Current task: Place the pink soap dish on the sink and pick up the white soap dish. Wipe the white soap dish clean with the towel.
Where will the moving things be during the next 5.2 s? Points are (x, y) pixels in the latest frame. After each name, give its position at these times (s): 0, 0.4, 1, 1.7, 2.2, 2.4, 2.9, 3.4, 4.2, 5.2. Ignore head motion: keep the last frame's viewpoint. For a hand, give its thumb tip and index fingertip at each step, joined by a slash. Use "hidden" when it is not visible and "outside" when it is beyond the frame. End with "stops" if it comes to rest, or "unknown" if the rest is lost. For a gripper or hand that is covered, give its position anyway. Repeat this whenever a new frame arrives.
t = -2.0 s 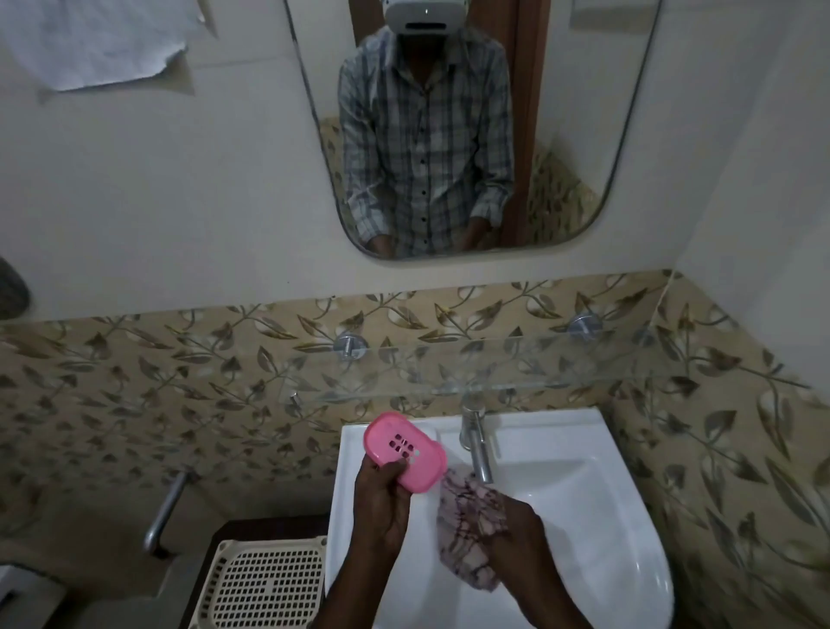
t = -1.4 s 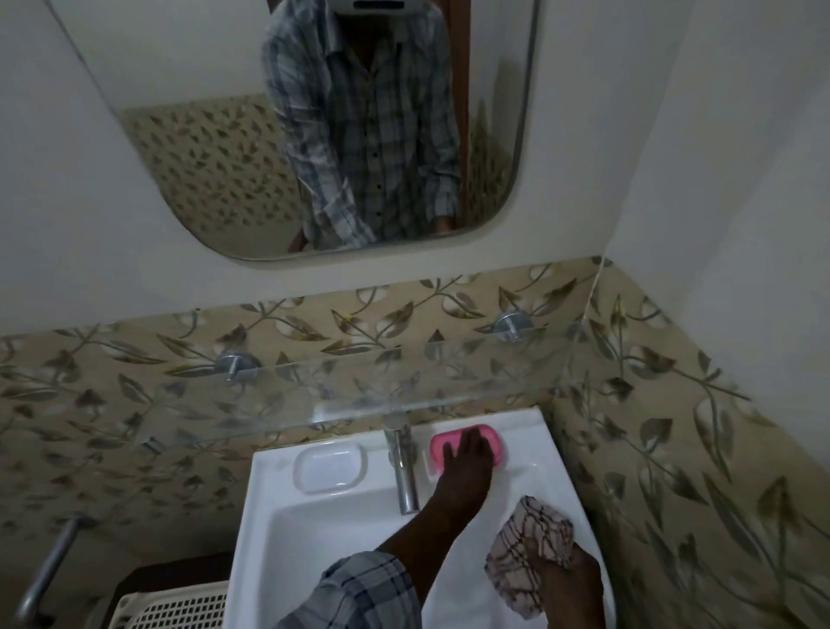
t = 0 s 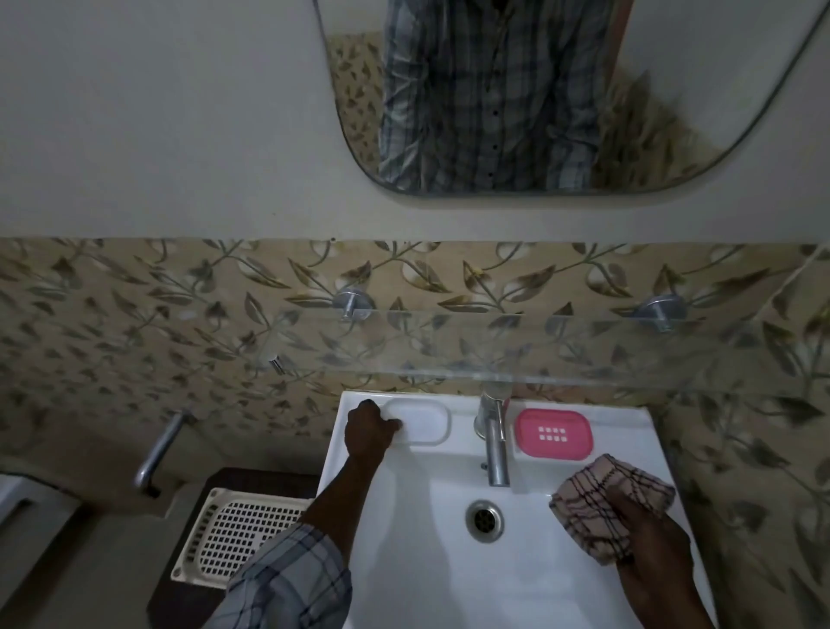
white soap dish lid with patterned top: (415, 421) (423, 452) (421, 461) (429, 444) (433, 458) (438, 458) (438, 470) (422, 476) (429, 487) (428, 462)
checked towel: (607, 506) (590, 512) (569, 517) (573, 515) (556, 506) (534, 493) (490, 491) (496, 480) (443, 507) (446, 492)
left hand: (399, 422)/(377, 417) (404, 470)/(386, 466) (398, 477)/(399, 460) (386, 465)/(393, 444) (412, 482)/(418, 455) (406, 462)/(414, 429) (460, 518)/(444, 432) (407, 437)/(435, 444) (426, 425)/(450, 458) (430, 411)/(463, 441)
right hand: (605, 492)/(601, 492) (589, 502)/(587, 498) (568, 513)/(578, 501) (572, 512)/(580, 499) (556, 499)/(563, 484) (527, 472)/(528, 467) (470, 509)/(474, 483) (499, 472)/(500, 449) (453, 522)/(432, 493) (454, 514)/(425, 492)

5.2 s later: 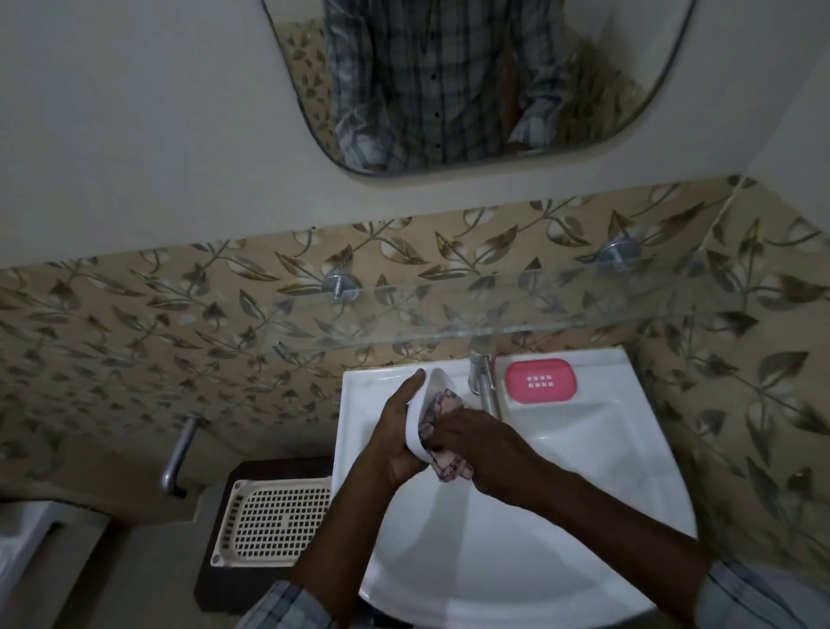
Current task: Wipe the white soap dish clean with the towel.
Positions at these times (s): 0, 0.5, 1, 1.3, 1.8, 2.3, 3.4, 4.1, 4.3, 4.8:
white soap dish lid with patterned top: (427, 415) (434, 406) (451, 406) (436, 420) (448, 425) (441, 432) (466, 422) (445, 414) (445, 411) (434, 443)
checked towel: (445, 437) (466, 422) (455, 439) (489, 422) (465, 405) (460, 411) (496, 443) (477, 458) (484, 437) (465, 456)
left hand: (422, 371)/(455, 394) (456, 424)/(421, 365) (435, 378)/(460, 396) (448, 410)/(453, 400) (448, 415)/(454, 427) (438, 412)/(443, 414) (455, 426)/(454, 418) (421, 391)/(424, 393) (442, 407)/(383, 400) (437, 383)/(457, 383)
right hand: (455, 455)/(426, 439) (438, 423)/(442, 411) (453, 445)/(439, 436) (491, 394)/(481, 386) (475, 429)/(464, 369) (472, 433)/(463, 382) (500, 427)/(497, 421) (470, 446)/(471, 444) (484, 429)/(487, 428) (430, 422)/(432, 377)

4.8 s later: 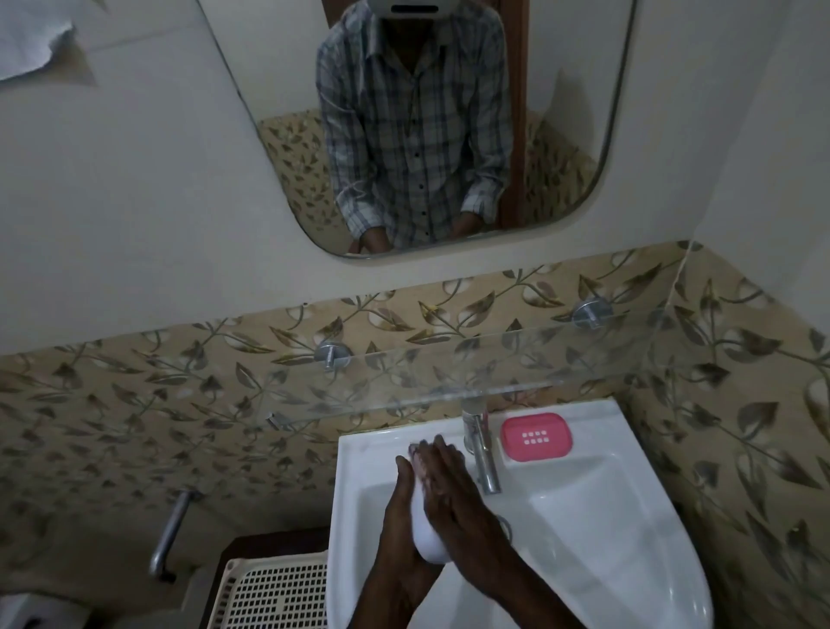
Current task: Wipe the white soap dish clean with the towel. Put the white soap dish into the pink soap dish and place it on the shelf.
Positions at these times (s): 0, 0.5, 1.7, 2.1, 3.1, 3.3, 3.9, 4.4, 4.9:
pink soap dish base: (536, 437) (536, 437) (536, 437) (536, 437) (536, 437) (536, 437) (534, 444) (499, 483) (478, 487)
white soap dish lid with patterned top: (427, 512) (410, 472) (394, 493) (378, 470) (534, 423) (529, 433) (538, 423) (501, 433) (476, 435)
checked towel: (461, 523) (440, 547) (443, 503) (409, 444) (392, 456) stops
left hand: (426, 449)/(448, 446) (440, 467)/(401, 429) (385, 493)/(388, 488) (360, 477)/(362, 473) (483, 468)/(490, 450) (491, 482)/(485, 453) (488, 484)/(485, 460) (483, 422)/(502, 428) (443, 436)/(463, 437)
right hand: (422, 489)/(422, 443) (438, 482)/(421, 494) (432, 487)/(436, 481) (400, 420)/(415, 404) (539, 453)/(520, 394) (538, 463)/(514, 403) (547, 458)/(529, 393) (508, 487)/(486, 399) (499, 425)/(499, 435)

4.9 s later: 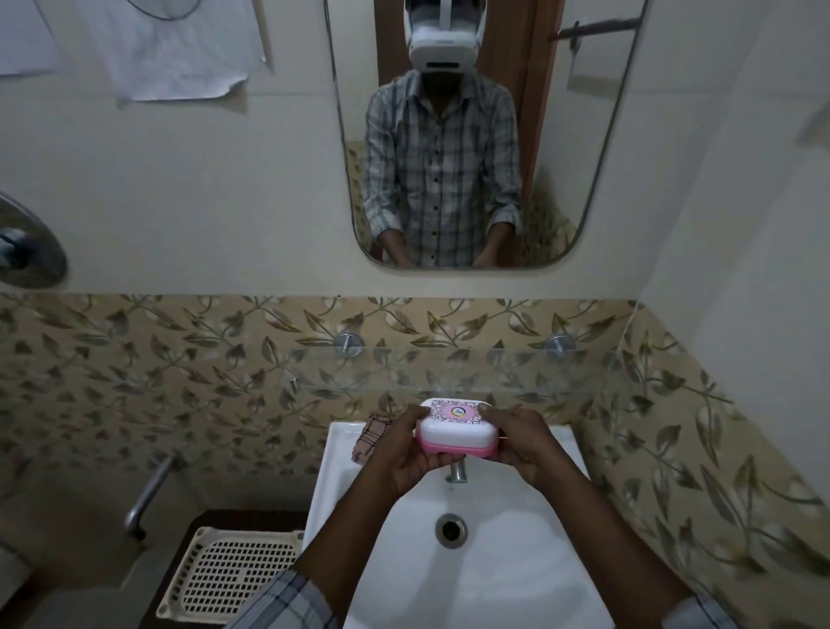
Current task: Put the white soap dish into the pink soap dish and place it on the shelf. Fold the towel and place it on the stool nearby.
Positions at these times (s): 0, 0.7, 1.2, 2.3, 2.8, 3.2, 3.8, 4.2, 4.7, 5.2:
pink soap dish base: (458, 446) (458, 432) (464, 371) (456, 375) stops
white soap dish lid with patterned top: (458, 420) (457, 409) (464, 351) (456, 354) stops
checked towel: (371, 437) (371, 437) (371, 437) (371, 437) (371, 437) (390, 442) (416, 448) (451, 442) (438, 457) (438, 454)
left hand: (434, 413)/(449, 417) (426, 402)/(426, 404) (440, 340)/(430, 335) (398, 330)/(409, 334) (374, 443)/(360, 451) (384, 452)/(367, 445) (410, 445)/(390, 424) (467, 470)/(452, 440) (410, 444)/(435, 452) (385, 458)/(395, 447)
right hand: (478, 412)/(476, 421) (479, 408)/(486, 396) (479, 360)/(491, 343) (484, 354)/(503, 333) (414, 452)/(410, 433) (406, 484)/(411, 462) (431, 431)/(417, 434) (451, 424)/(444, 429) (467, 420)/(459, 426) (486, 443)/(481, 429)

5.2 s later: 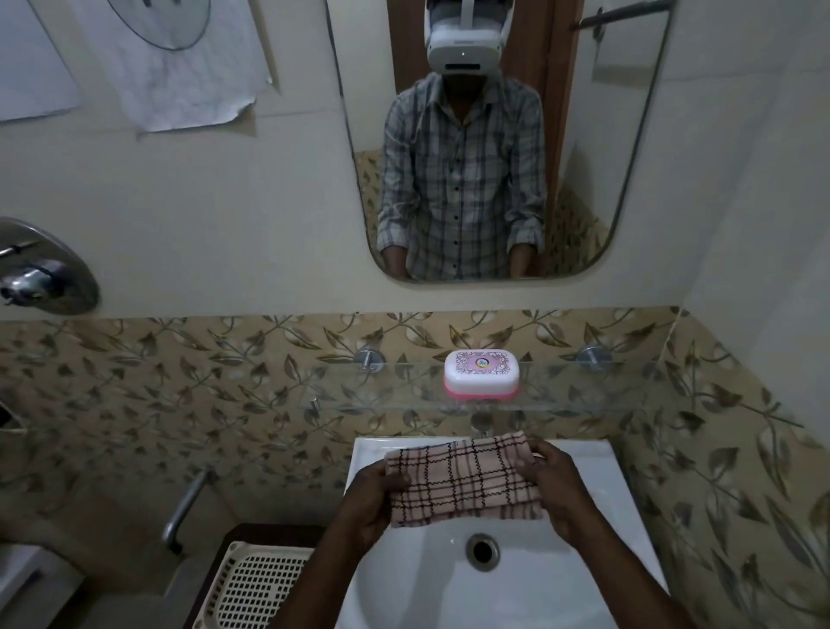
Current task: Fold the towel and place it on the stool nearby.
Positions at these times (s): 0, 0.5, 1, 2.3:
checked towel: (463, 480) (461, 493) (407, 487) (239, 552)
left hand: (408, 481)/(418, 469) (388, 461)/(400, 490) (364, 474)/(364, 492) (242, 557)/(242, 553)
right hand: (515, 465)/(509, 450) (516, 457)/(522, 474) (478, 471)/(474, 467) (308, 577)/(318, 563)

